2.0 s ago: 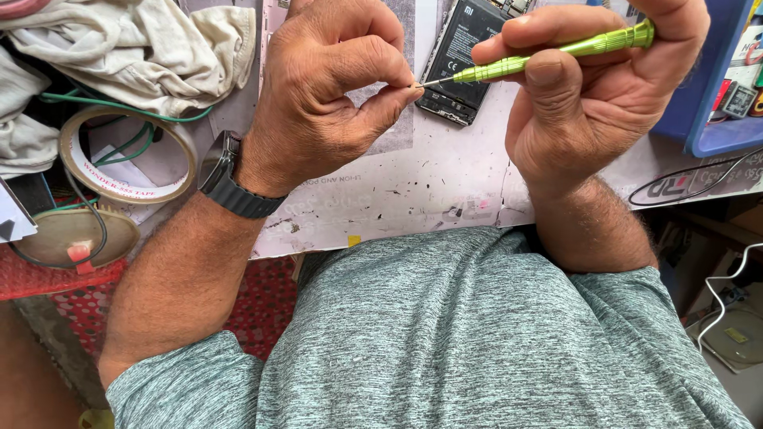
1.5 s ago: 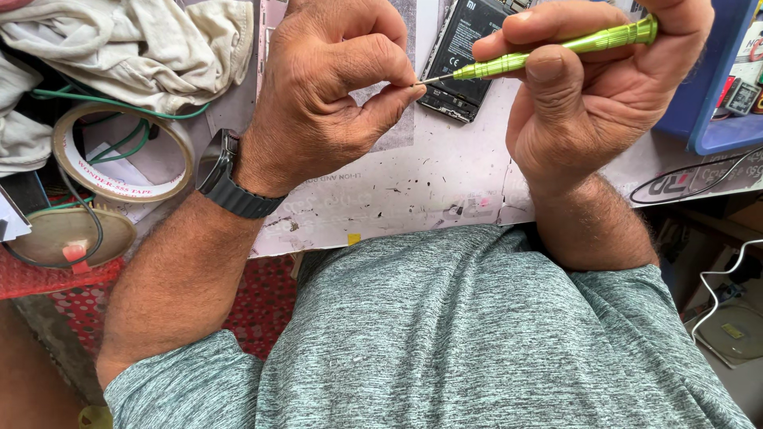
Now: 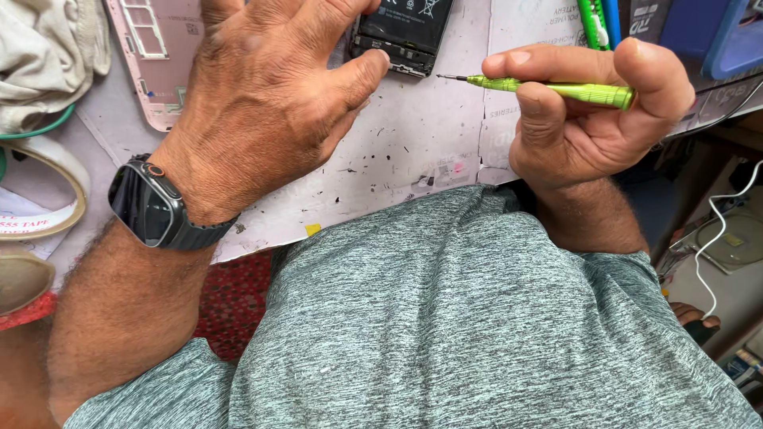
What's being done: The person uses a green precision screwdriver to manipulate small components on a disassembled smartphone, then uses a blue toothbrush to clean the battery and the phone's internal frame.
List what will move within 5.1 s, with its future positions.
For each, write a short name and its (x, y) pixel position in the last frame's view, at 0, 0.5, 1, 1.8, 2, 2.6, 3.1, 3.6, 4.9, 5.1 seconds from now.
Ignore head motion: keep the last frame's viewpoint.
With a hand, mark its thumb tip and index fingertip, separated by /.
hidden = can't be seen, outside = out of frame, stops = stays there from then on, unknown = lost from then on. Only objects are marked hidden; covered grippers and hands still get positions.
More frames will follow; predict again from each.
green precision screwdriver: (544, 88) (533, 85) (526, 81) (515, 92) (507, 91) (499, 89) (491, 92) stops
right hand: (531, 108)/(632, 47) (521, 99)/(611, 43) (513, 95)/(600, 38) (495, 109)/(581, 58) (493, 119)/(571, 55) (503, 95)/(532, 52) (481, 110)/(529, 68) (481, 115)/(526, 60) (496, 106)/(535, 54) (491, 108)/(529, 55)

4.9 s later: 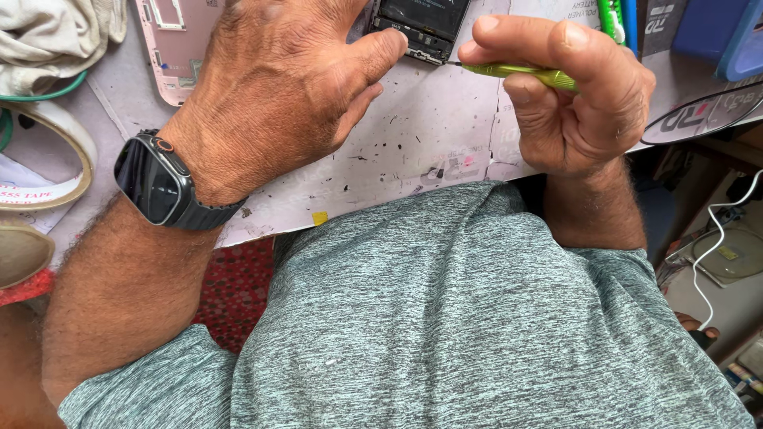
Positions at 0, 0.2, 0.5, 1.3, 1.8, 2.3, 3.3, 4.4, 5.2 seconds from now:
green precision screwdriver: (515, 72) (511, 74) (512, 72) (513, 69) (504, 80) (505, 92) (496, 87) (520, 75) (486, 89)
right hand: (517, 92)/(565, 33) (512, 93)/(559, 34) (506, 98)/(555, 36) (521, 88)/(574, 22) (501, 106)/(549, 47) (478, 115)/(506, 73) (485, 110)/(528, 57) (498, 98)/(559, 38) (464, 123)/(513, 84)

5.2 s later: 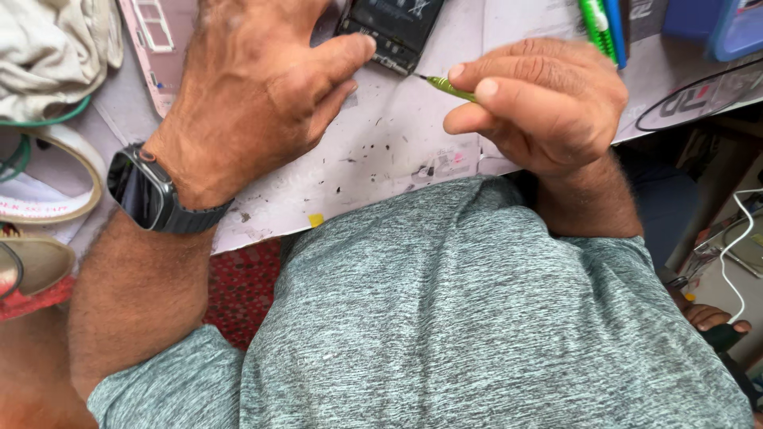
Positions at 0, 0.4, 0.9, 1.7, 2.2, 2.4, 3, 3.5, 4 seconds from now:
green precision screwdriver: (463, 92) outside (590, 8) (580, 42) stops
opened smartphone with black battery: (396, 17) (396, 17) (396, 17) (396, 17) (396, 17) outside (453, 13) outside (342, 54)
left hand: (339, 86)/(352, 56) (345, 92)/(350, 63) (340, 87)/(353, 57) (349, 81)/(339, 65) (350, 47)/(328, 68) (352, 52)/(330, 63) (386, 92)/outside (337, 31)/outside (338, 112)/outside
right hand: (446, 126)/(487, 86) (606, 1)/(638, 17) (590, 20)/(610, 36) (570, 393)/(501, 382) outside outside outside (358, 69)/outside (409, 139)/outside

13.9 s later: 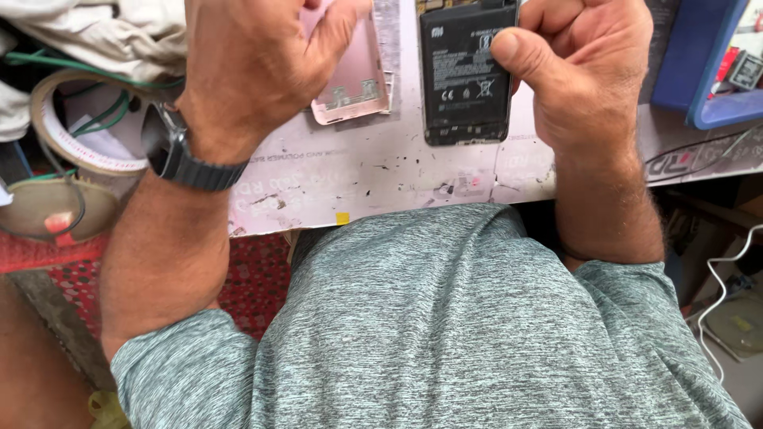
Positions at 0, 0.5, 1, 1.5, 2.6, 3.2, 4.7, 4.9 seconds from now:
opened smartphone with black battery: (467, 54) (464, 65) (460, 68) (457, 67) (457, 67) (457, 67) (418, 67) (408, 78)
pink phone back cover: (351, 57) (301, 27) stops
blue toothbrush: hidden (680, 36) (680, 36) (680, 36) (637, 47) (583, 25) (623, 20) (552, 38)
left hand: (348, 7)/(317, 19) (376, 28)/(364, 14) (380, 55)/(382, 16) (395, 53)/(398, 14) (386, 93)/(399, 62) (419, 151)/(427, 89) (405, 57)/(451, 29) (407, 69)/(448, 31)
right hand: (506, 43)/(521, 8) (499, 75)/outside (475, 67)/(507, 16) (555, 74)/(581, 53) (577, 63)/(596, 57) (495, 39)/(513, 39) (541, 38)/outside (523, 46)/(512, 21)

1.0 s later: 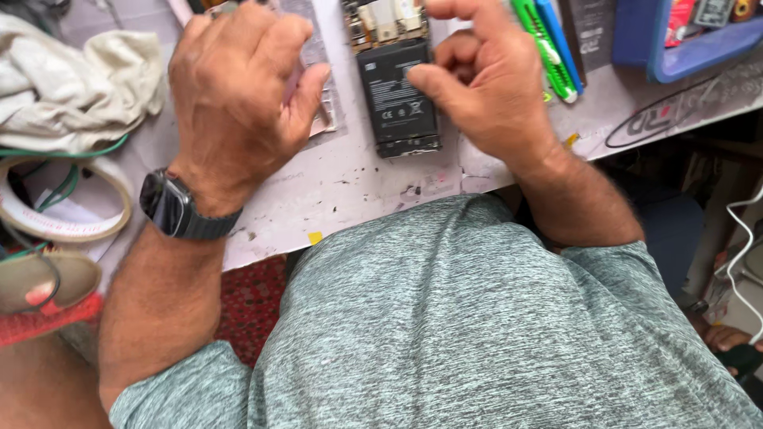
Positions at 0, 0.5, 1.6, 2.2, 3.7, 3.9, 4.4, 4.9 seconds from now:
opened smartphone with black battery: (396, 74) (392, 75) (392, 75) (392, 75) (352, 81) (344, 94) (339, 95) (348, 106)
blue toothbrush: (558, 38) (558, 38) (559, 30) (474, 29) (452, 49) (411, 65) (429, 75) (432, 123)
left hand: (309, 77)/(296, 41) (323, 74)/(311, 36) (325, 112)/(328, 81) (374, 162)/(366, 101) (327, 79)/(371, 41) (330, 91)/(368, 43) (312, 89)/(366, 47) (317, 95)/(366, 76)
right hand: (414, 69)/(433, 14) (496, 63)/(518, 38) (527, 44)/(544, 35) (429, 37)/(449, 33) (462, 36)/outside (452, 44)/(428, 23) (467, 60)/(448, 36) (451, 97)/(435, 87)

